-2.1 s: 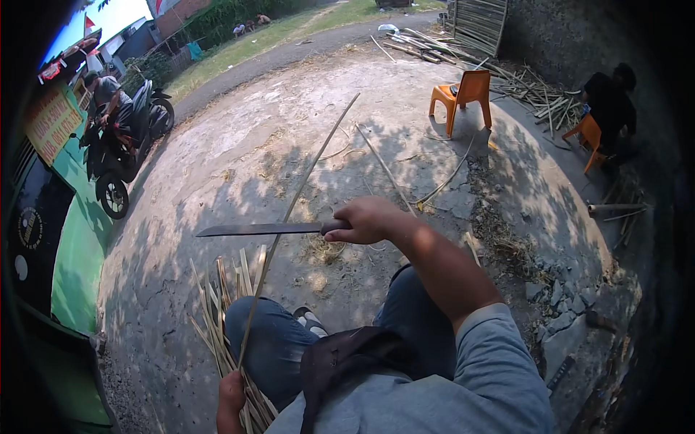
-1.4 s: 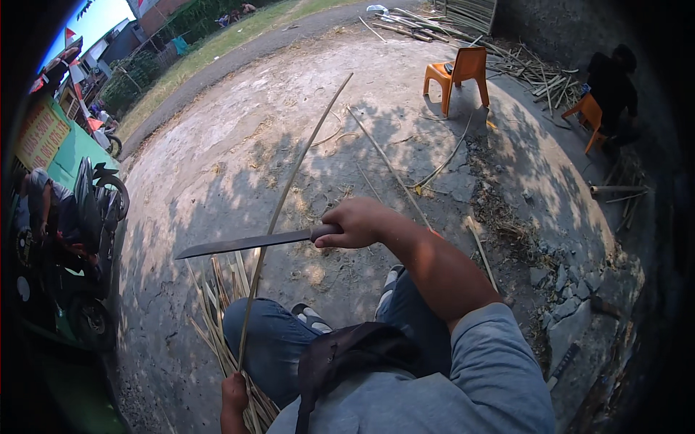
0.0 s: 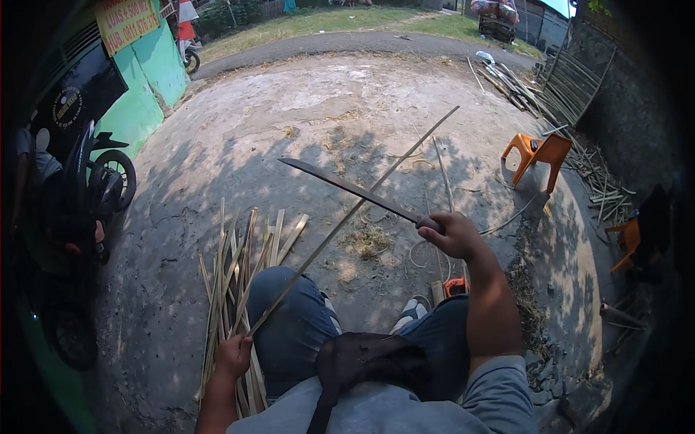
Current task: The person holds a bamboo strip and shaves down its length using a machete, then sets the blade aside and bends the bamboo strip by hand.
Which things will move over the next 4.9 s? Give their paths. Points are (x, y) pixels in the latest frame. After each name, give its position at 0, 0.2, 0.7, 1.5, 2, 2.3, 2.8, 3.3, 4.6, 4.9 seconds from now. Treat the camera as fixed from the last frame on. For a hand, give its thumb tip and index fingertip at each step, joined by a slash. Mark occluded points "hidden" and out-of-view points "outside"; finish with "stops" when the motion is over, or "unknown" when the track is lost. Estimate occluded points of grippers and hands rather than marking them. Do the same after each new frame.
machete: (362, 193) (384, 168) (389, 161) (395, 170) (381, 173) (372, 187) (408, 167) (330, 212) (324, 233) (393, 164)
right hand: (421, 230)/(431, 228) (422, 214)/(431, 219) (417, 215)/(423, 213) (434, 222)/(437, 216) (430, 224)/(430, 216) (425, 237)/(423, 228) (432, 222)/(433, 216) (405, 243)/(402, 235) (405, 250)/(404, 244) (425, 225)/(427, 220)

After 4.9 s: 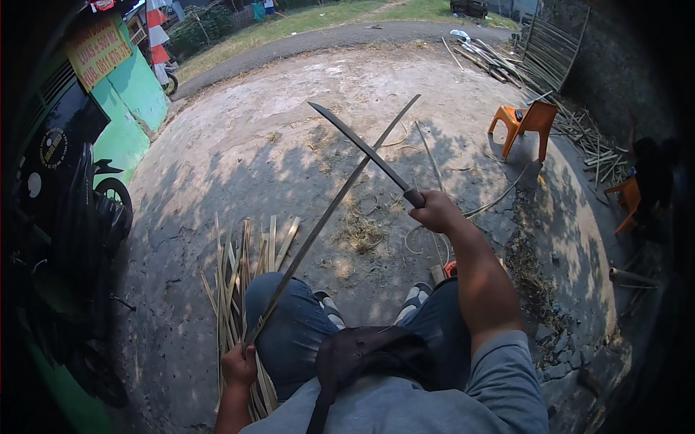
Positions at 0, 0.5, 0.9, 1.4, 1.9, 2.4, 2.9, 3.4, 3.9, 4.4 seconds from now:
machete: (371, 154) (339, 183) (347, 183) (388, 151) (308, 236) (310, 225) (358, 173) (360, 173) (323, 203) (307, 221)
long thin bamboo strip: (327, 214) (325, 213) (331, 221) (338, 221) (329, 218) (332, 220) (333, 229) (337, 229) (330, 217) (328, 210)
right hand: (413, 211)/(415, 207) (408, 225)/(406, 216) (406, 227)/(405, 219) (417, 209)/(421, 205) (389, 244)/(388, 236) (386, 247)/(385, 238) (402, 226)/(405, 219) (405, 221)/(405, 215) (394, 237)/(390, 229) (391, 240)/(388, 233)

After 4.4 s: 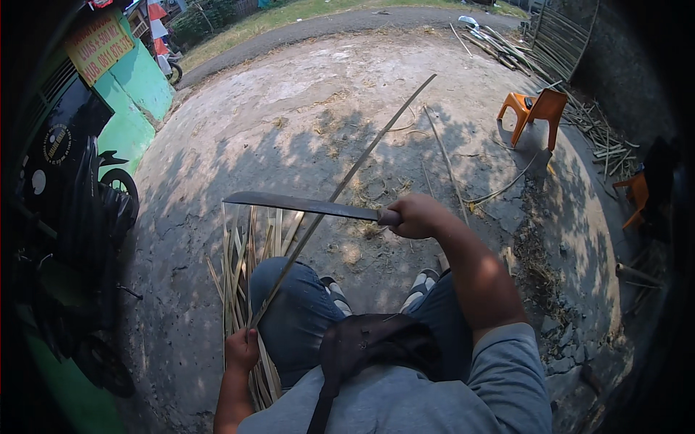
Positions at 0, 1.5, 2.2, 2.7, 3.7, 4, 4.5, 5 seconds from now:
machete: (313, 206) (378, 137) (387, 129) (316, 213) (353, 157) (299, 249) (304, 207) (350, 146)
long thin bamboo strip: (335, 195) (336, 203) (337, 199) (330, 193) (335, 200) (337, 191) (322, 186) (321, 187)
right hand: (398, 226)/(395, 219) (416, 198)/(420, 195) (419, 196)/(421, 190) (399, 227)/(398, 218) (408, 208)/(407, 202) (387, 241)/(383, 236) (390, 231)/(387, 225) (407, 204)/(403, 195)

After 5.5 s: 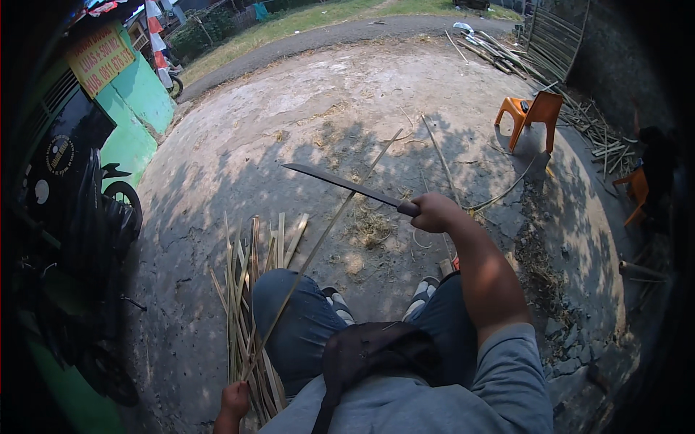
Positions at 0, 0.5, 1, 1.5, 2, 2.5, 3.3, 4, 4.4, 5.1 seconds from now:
machete: (353, 187) (321, 214) (308, 235) (326, 195) (339, 178) (350, 165) (335, 177) (339, 179) (312, 223) (308, 230)
long thin bamboo strip: (317, 246) (319, 243) (323, 241) (320, 237) (317, 236) (315, 235) (313, 224) (310, 227) (309, 223) (309, 221)
right hand: (416, 221)/(411, 214) (397, 233)/(393, 225) (389, 244)/(383, 237) (395, 233)/(395, 225) (399, 226)/(398, 219) (404, 219)/(401, 211) (392, 228)/(396, 220) (394, 228)/(396, 220) (387, 242)/(388, 234) (387, 241)/(388, 235)

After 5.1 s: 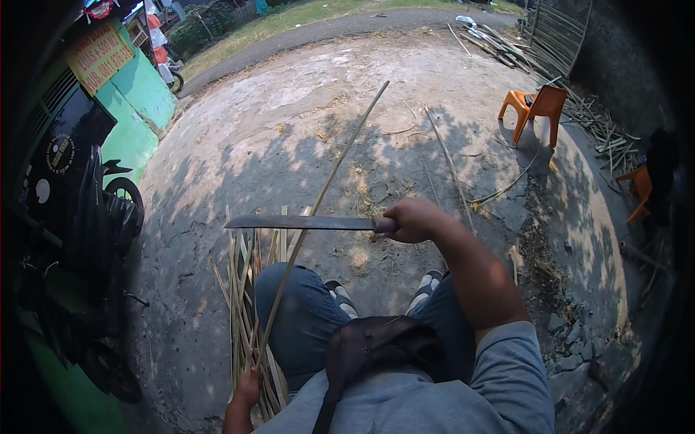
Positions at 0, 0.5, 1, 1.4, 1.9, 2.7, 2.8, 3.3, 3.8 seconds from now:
machete: (313, 222) (314, 208) (337, 176) (314, 215) (309, 223) (313, 218) (317, 215) (313, 199) (321, 198)

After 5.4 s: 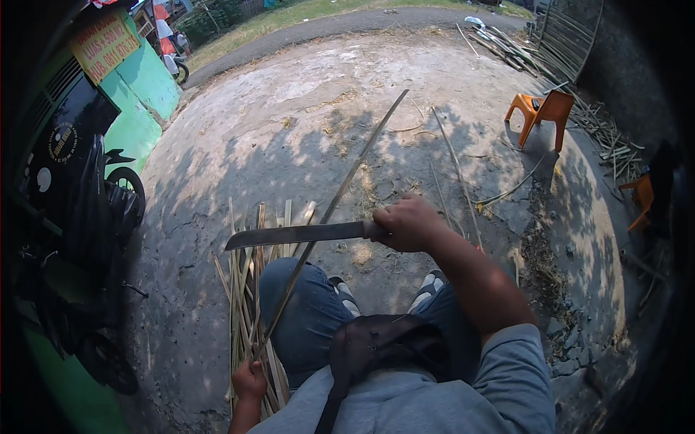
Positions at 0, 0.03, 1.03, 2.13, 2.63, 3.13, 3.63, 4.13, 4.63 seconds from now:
machete: (308, 233) (307, 232) (364, 157) (349, 160) (349, 175) (332, 194) stops
long thin bamboo strip: (327, 216) (326, 216) (322, 221) (316, 211) (320, 213) (316, 212) stops
right hand: (381, 236)/(390, 221) (380, 236)/(389, 221) (415, 205)/(413, 197) (409, 209)/(407, 200) (414, 211)/(413, 203) (406, 223)/(403, 216) stops

